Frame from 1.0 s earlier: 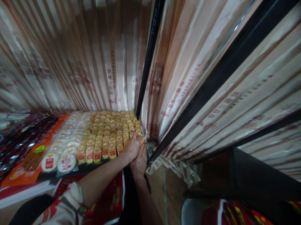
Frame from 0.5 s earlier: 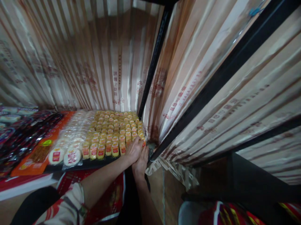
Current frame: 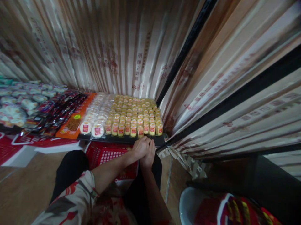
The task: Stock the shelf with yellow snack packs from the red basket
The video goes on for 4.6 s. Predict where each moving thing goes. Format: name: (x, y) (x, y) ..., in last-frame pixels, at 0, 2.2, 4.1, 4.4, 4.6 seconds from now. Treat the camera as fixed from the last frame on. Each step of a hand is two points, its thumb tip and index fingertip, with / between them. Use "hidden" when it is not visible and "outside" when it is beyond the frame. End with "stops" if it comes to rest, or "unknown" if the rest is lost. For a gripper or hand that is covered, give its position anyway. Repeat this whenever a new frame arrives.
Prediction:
left hand: (147, 145)/(150, 145) (110, 165)/(109, 165) (112, 163)/(113, 160) (115, 160)/(115, 157) (117, 159)/(118, 153)

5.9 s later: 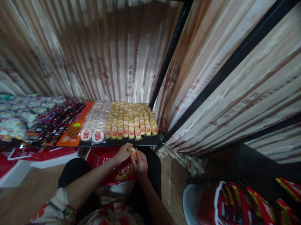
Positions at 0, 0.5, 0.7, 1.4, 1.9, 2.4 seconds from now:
yellow snack pack with red label: (133, 153) (145, 142) (147, 138) (144, 134) stops
left hand: (132, 152)/(133, 147) (141, 145)/(144, 140) (143, 144)/(145, 137) (142, 142)/(144, 136) (142, 140)/(145, 137) (143, 140)/(146, 138)
right hand: (133, 156)/(135, 150) (144, 144)/(147, 141) (146, 140)/(149, 137) (145, 137)/(147, 133) (145, 138)/(144, 136) (145, 140)/(143, 138)

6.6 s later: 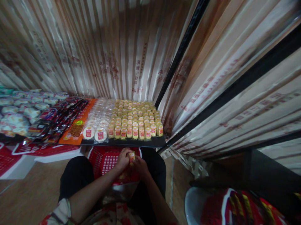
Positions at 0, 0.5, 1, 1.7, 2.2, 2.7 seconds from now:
yellow snack pack with red label: (132, 158) (141, 154) (151, 145) (154, 137) stops
left hand: (128, 155)/(132, 154) (136, 154)/(142, 150) (148, 148)/(153, 142) (156, 141)/(158, 135) (155, 140)/(155, 132) (154, 142)/(156, 135)
right hand: (132, 159)/(130, 157) (142, 156)/(140, 151) (154, 147)/(153, 143) (158, 139)/(159, 135) (157, 140)/(160, 134) (156, 142)/(157, 136)

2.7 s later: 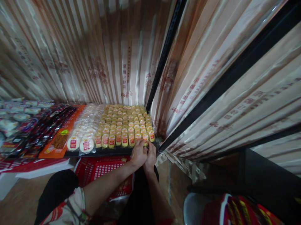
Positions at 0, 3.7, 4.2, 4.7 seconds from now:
left hand: (144, 149)/(146, 142) (109, 170)/(111, 168) (109, 168)/(112, 165) (112, 165)/(113, 159)

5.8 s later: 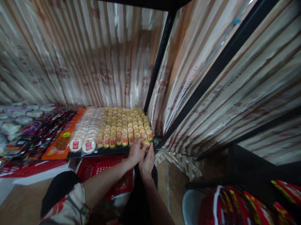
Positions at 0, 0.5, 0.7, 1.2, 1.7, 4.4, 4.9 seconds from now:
yellow snack pack with red label: (145, 144) (152, 137) (152, 137) (151, 137) (151, 138) stops
left hand: (145, 146)/(145, 141) (151, 140)/(152, 135) stops

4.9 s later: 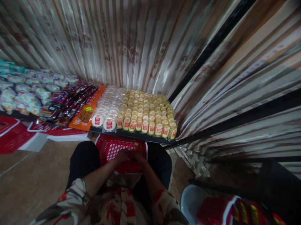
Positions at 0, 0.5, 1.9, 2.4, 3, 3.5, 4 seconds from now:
yellow snack pack with red label: hidden (136, 155) (152, 142) (154, 135) (154, 131) (154, 130) (152, 129)
right hand: (130, 150)/(130, 156) (137, 145)/(136, 155) (156, 142)/(155, 137) (155, 142)/(156, 135) (154, 142)/(154, 133) (153, 143)/(153, 135) (152, 144)/(152, 135)

